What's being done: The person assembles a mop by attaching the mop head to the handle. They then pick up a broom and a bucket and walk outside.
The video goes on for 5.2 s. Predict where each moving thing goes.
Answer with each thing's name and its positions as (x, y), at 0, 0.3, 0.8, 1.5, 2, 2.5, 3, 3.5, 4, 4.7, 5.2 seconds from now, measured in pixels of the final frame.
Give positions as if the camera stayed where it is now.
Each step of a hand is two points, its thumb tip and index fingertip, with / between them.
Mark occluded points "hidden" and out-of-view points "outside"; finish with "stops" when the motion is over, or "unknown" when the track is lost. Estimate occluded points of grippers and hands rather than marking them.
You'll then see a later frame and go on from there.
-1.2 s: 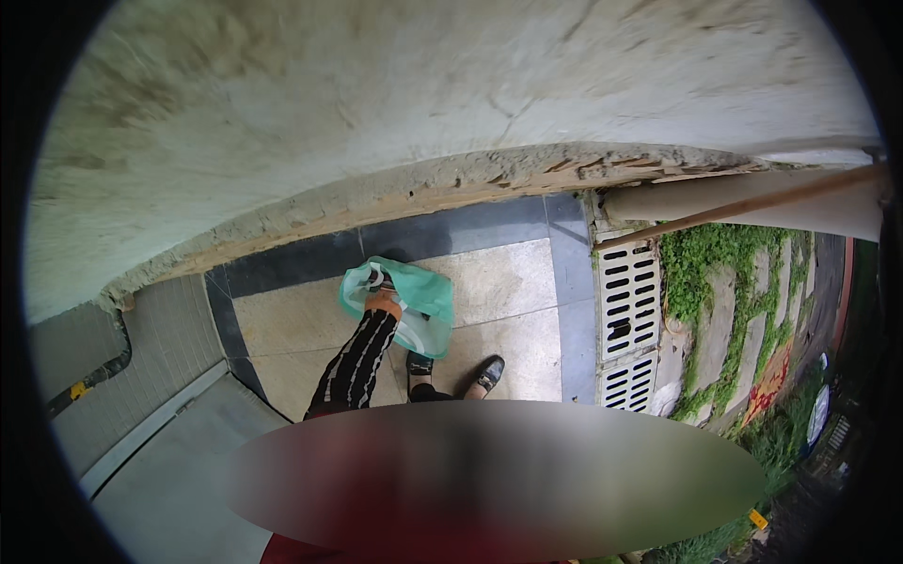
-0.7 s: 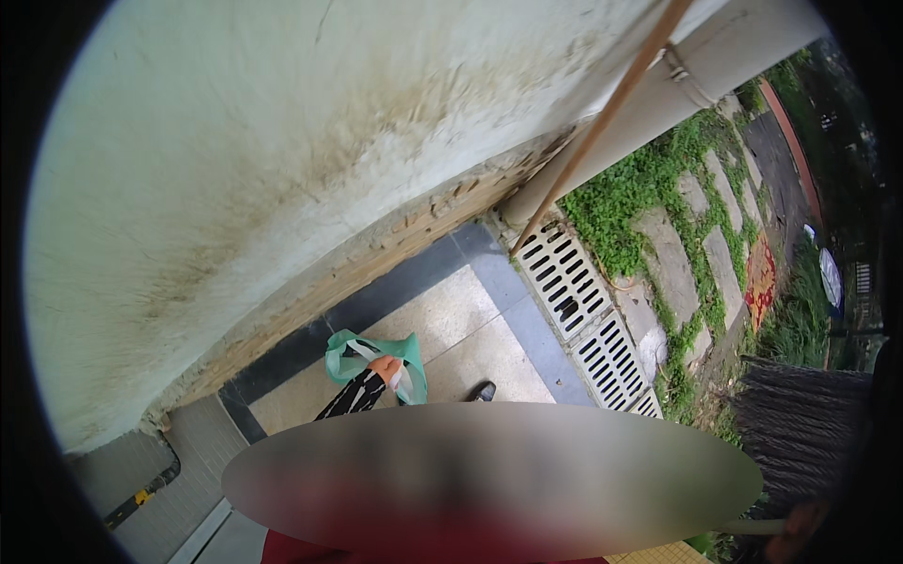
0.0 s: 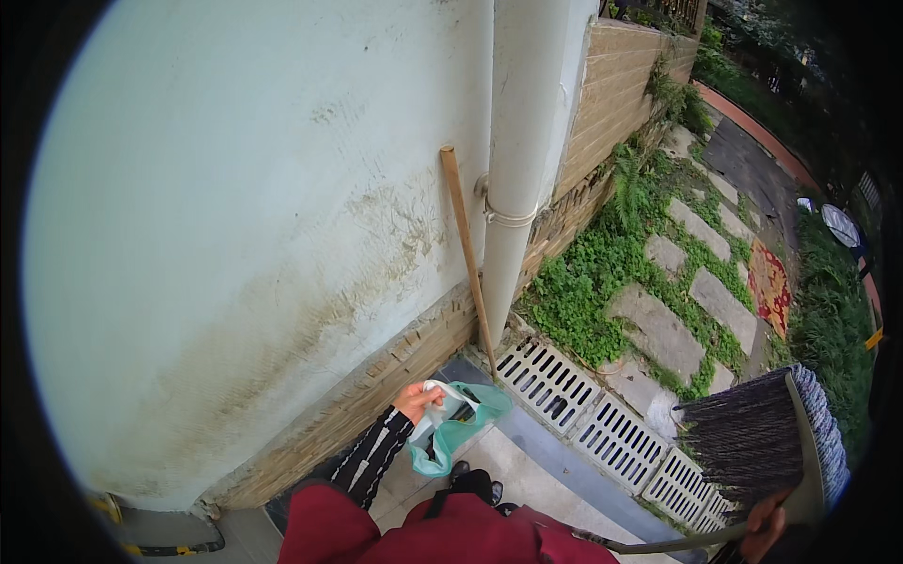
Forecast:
green plastic bag: (454, 423) (469, 348) (490, 330) (526, 323) (654, 263) (701, 197) (713, 183) (716, 180) (720, 162) (727, 160) (723, 151)
wooden stick: (468, 257) (468, 257) (465, 245) (503, 298) (640, 216) (692, 175) (706, 165) (710, 159) (717, 151) (721, 147) (718, 142)
mop with blue string head and gray-green handle: (762, 472) (773, 455) (774, 426) (834, 406) (852, 319) (844, 269) (831, 235) (817, 198) (807, 184) (792, 166) (783, 154)
left hand: (438, 388)/(442, 393) (436, 323)/(439, 302) (476, 266)/(454, 255) (522, 299)/(515, 308) (627, 195)/(625, 210) (691, 174)/(689, 181) (706, 168)/(705, 170) (711, 163)/(709, 165) (717, 155)/(716, 156) (722, 151)/(721, 152) (720, 148)/(718, 147)
right hand: (780, 507)/(777, 495) (785, 488)/(782, 476) (791, 458)/(786, 450) (858, 399)/(855, 398) (867, 314)/(866, 314) (852, 264)/(852, 266) (837, 230)/(837, 232) (821, 193)/(822, 195) (811, 180)/(811, 182) (795, 163)/(795, 164) (785, 151)/(786, 153)

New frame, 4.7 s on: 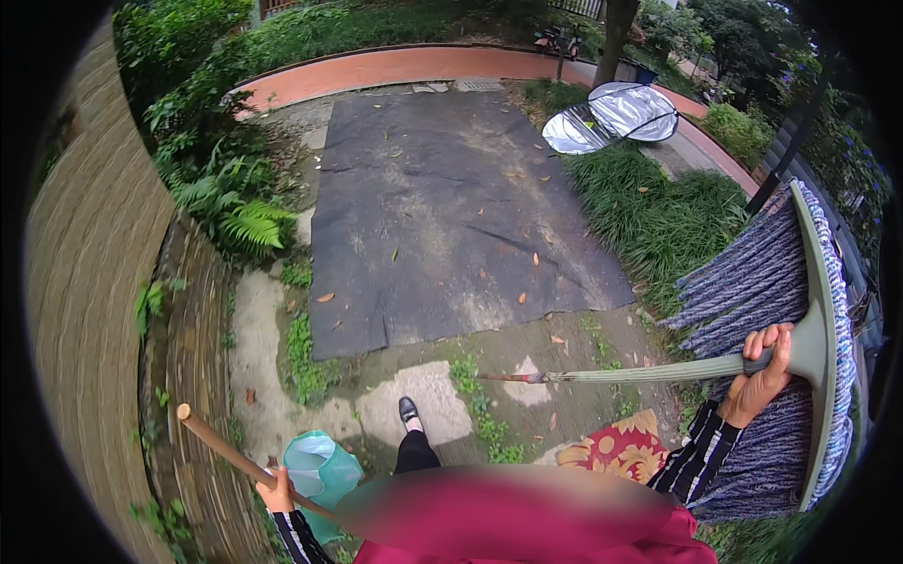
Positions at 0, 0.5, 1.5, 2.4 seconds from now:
green plastic bag: (323, 477) (290, 290) (306, 164) (314, 117)
wooden stick: (265, 477) (251, 303) (288, 164) (300, 118)
mop with blue string head and gray-green handle: (755, 355) (588, 138) (451, 51) (399, 31)
left hand: (281, 465)/(281, 481) (273, 298)/(266, 306) (299, 162)/(296, 166) (308, 117)/(306, 119)
right hand: (785, 332)/(781, 326) (601, 115)/(605, 119) (456, 38)/(456, 42) (400, 24)/(401, 26)

